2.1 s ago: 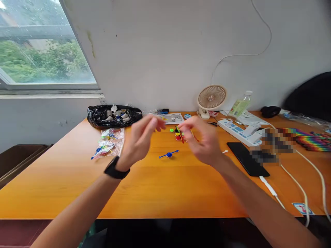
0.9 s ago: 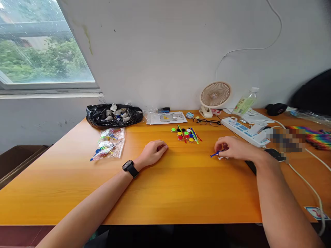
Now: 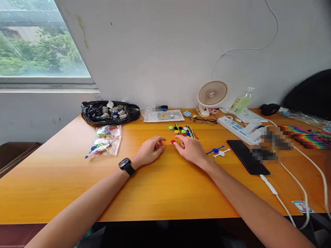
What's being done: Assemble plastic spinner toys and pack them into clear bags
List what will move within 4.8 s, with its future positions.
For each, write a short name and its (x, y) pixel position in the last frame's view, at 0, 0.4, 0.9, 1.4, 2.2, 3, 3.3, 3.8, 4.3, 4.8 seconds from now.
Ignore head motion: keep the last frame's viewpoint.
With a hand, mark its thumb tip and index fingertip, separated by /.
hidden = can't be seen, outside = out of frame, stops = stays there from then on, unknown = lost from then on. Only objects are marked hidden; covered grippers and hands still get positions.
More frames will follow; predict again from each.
red spinner disc: (173, 141) (171, 144) (168, 148) stops
red spinner stick: hidden hidden (180, 141) (171, 143) (168, 148) stops
left hand: (164, 146)/(167, 142) (173, 159)/(179, 143) (167, 149)/(171, 146) (167, 144)/(167, 139) (166, 148)/(170, 149) (168, 154)/(171, 150) (162, 144)/(166, 137) (156, 135)/(160, 135) (155, 140)/(158, 139) (158, 141)/(159, 140)
right hand: (176, 142)/(176, 138) (179, 143)/(182, 145) (183, 140)/(180, 139) (175, 141)/(175, 143) (175, 149)/(172, 151) (175, 146)/(173, 144) (177, 137)/(177, 138) (181, 137)/(181, 139) (178, 151)/(182, 147) (186, 135)/(184, 137)

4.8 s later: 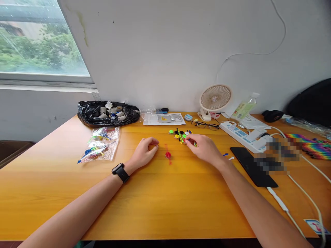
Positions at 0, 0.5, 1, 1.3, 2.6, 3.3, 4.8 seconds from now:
red spinner stick: (168, 154) (168, 154) (168, 154) (168, 154) (203, 145) hidden (212, 156)
black spinner disc: (176, 132) (176, 132) (176, 132) (176, 132) (176, 132) (176, 132) (170, 158)
black spinner stick: hidden hidden hidden hidden (179, 134) hidden (170, 152)
left hand: (157, 146)/(159, 145) (157, 146)/(159, 146) (155, 140)/(157, 144) (157, 142)/(157, 144) (158, 144)/(159, 147) (159, 146)/(159, 147) (167, 152)/(167, 153)
right hand: (187, 141)/(186, 143) (181, 133)/(180, 134) (179, 133)/(180, 134) (179, 132)/(180, 134) (203, 153)/(205, 157) (178, 131)/(176, 131) (173, 152)/(171, 152)

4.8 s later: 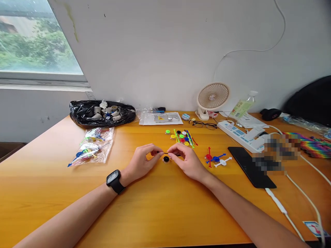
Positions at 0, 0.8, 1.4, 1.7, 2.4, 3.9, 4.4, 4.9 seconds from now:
left hand: (163, 153)/(163, 155) (159, 157)/(163, 154) (162, 163)/(166, 162) (164, 164)/(167, 159) (153, 148)/(156, 146) (149, 145)/(153, 140) stops
right hand: (169, 153)/(168, 153) (167, 156)/(170, 153) (165, 156)/(168, 154) (172, 148)/(173, 148) (179, 142)/(182, 151) (173, 153)/(174, 145) (177, 144)/(173, 143) (180, 141)/(173, 142)

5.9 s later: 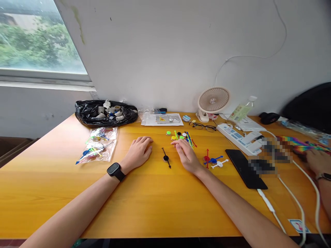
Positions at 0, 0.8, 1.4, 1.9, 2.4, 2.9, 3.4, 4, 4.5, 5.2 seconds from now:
black spinner disc: (166, 158) (165, 158) (189, 158) (195, 159) (201, 161) stops
black spinner stick: (166, 158) (164, 157) (186, 157) (193, 159) (201, 160) stops
yellow spinner disc: (173, 138) (173, 138) (173, 138) (173, 138) (172, 142) (170, 148) (168, 153) (166, 156) (166, 162) (166, 162)
yellow spinner stick: (176, 135) (176, 135) (176, 135) (176, 135) (173, 138) (170, 143) (166, 146) (167, 153) (167, 156) (166, 160)
left hand: (151, 147)/(154, 142) (151, 147)/(154, 143) (151, 147)/(154, 143) (152, 147)/(154, 143) (152, 147)/(154, 143) (161, 158)/(167, 149) (163, 160)/(170, 155) (163, 159)/(168, 154) (167, 164)/(170, 157) (164, 161)/(166, 163)
right hand: (177, 145)/(171, 146) (167, 160)/(162, 158) (189, 159)/(190, 161) (186, 147)/(186, 145) (166, 153)/(168, 140) (166, 161)/(163, 152) (173, 154)/(168, 154) (171, 156)/(168, 156) (171, 156)/(169, 158) (171, 162)/(170, 164)

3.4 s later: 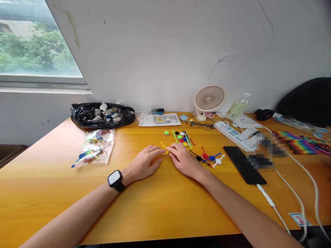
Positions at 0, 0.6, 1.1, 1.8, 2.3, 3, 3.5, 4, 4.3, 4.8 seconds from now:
yellow spinner disc: (166, 153) (164, 156) (164, 161) stops
yellow spinner stick: (164, 146) (165, 152) (166, 155) (165, 160) stops
left hand: (161, 160)/(168, 154) (161, 158)/(166, 153) (165, 163)/(168, 156) (162, 161)/(164, 162) (161, 162)/(167, 163) (162, 166)/(165, 165) (156, 150)/(159, 148) (151, 148)/(153, 141) stops
right hand: (171, 153)/(166, 153) (169, 155)/(166, 155) (169, 155)/(168, 157) (169, 161)/(168, 163) (170, 162)/(168, 165) (170, 163)/(169, 167) (176, 145)/(177, 154) (173, 148)/(178, 155) (178, 146)/(176, 146) (181, 149)/(178, 144)

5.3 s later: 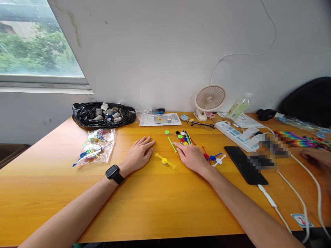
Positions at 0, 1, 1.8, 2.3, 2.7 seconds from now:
green spinner stick: (172, 145) (177, 146) (173, 138) stops

